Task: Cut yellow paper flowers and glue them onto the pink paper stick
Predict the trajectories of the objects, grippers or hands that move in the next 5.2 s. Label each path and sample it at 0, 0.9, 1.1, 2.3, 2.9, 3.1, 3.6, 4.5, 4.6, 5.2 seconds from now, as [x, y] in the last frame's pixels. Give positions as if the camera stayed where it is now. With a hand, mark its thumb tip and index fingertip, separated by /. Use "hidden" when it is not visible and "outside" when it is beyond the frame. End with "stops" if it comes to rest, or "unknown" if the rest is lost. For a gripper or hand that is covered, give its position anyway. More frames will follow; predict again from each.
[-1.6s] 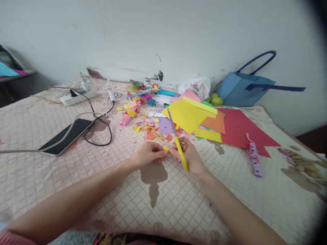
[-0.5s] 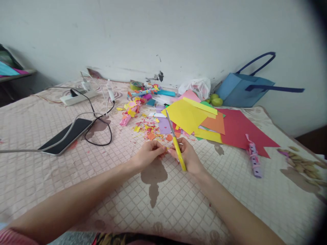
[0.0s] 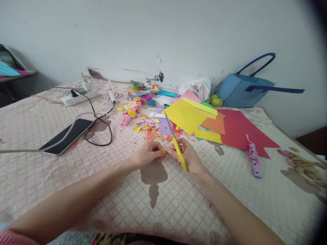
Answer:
yellow-handled scissors: [175, 140] [174, 140] [177, 138] [175, 139] [170, 146] [166, 148] stops
small yellow paper piece: [166, 151] [167, 153] [167, 151] [166, 153] [154, 130] [152, 127] stops
left hand: [169, 153]/[163, 156] [169, 153]/[163, 157] [169, 152]/[162, 156] [169, 152]/[163, 155] [154, 129]/[153, 134] [151, 127]/[151, 131] stops
right hand: [167, 151]/[175, 146] [167, 152]/[177, 146] [168, 150]/[177, 145] [167, 151]/[176, 146] [164, 153]/[168, 156] [160, 157]/[166, 159] [158, 158]/[163, 159] stops

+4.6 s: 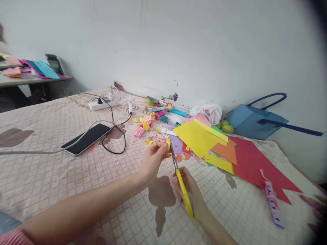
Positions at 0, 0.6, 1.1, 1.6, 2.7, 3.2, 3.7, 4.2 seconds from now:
yellow-handled scissors: [177, 170] [178, 170] [179, 170] [179, 169] [194, 162] [195, 163] [194, 161] [189, 164]
small yellow paper piece: [169, 144] [168, 144] [169, 143] [168, 143] [182, 165] [182, 173] [180, 172] [176, 157]
left hand: [169, 144]/[168, 148] [169, 144]/[169, 148] [169, 144]/[168, 148] [168, 142]/[166, 147] [182, 163]/[179, 168] [182, 170]/[186, 172] [185, 174]/[182, 171] [179, 156]/[173, 160]
right hand: [169, 176]/[176, 180] [170, 177]/[176, 180] [172, 180]/[178, 181] [171, 179]/[178, 181] [180, 169]/[186, 168] [184, 172]/[185, 174] [182, 170]/[190, 168] [183, 169]/[185, 173]

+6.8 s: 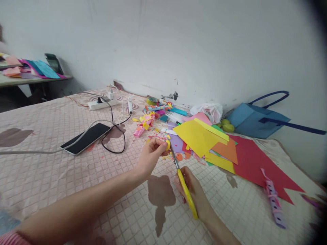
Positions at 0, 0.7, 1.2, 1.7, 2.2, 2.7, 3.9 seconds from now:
yellow-handled scissors: [179, 171] [179, 170] [179, 170] [179, 171] [192, 161] [193, 160] [182, 170]
small yellow paper piece: [168, 144] [168, 143] [168, 142] [167, 141] [177, 162] [179, 169] [169, 143]
left hand: [168, 144]/[165, 148] [168, 143]/[165, 147] [168, 142]/[164, 146] [167, 141]/[164, 145] [180, 161]/[173, 163] [181, 165]/[177, 167] [170, 144]/[166, 146]
right hand: [171, 179]/[181, 181] [171, 179]/[180, 181] [171, 179]/[181, 182] [171, 178]/[181, 182] [184, 167]/[187, 171] [182, 170]/[190, 167] [175, 180]/[184, 181]

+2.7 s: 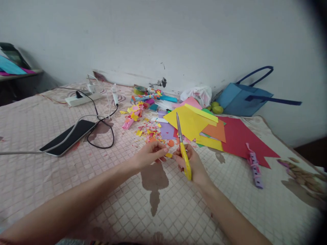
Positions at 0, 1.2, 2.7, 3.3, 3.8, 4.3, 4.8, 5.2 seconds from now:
yellow-handled scissors: [182, 144] [172, 155] stops
small yellow paper piece: [169, 155] [156, 131] [155, 131] stops
left hand: [170, 150]/[167, 153] [157, 132]/[153, 135] stops
right hand: [172, 155]/[180, 151] [165, 165]/[174, 165] stops

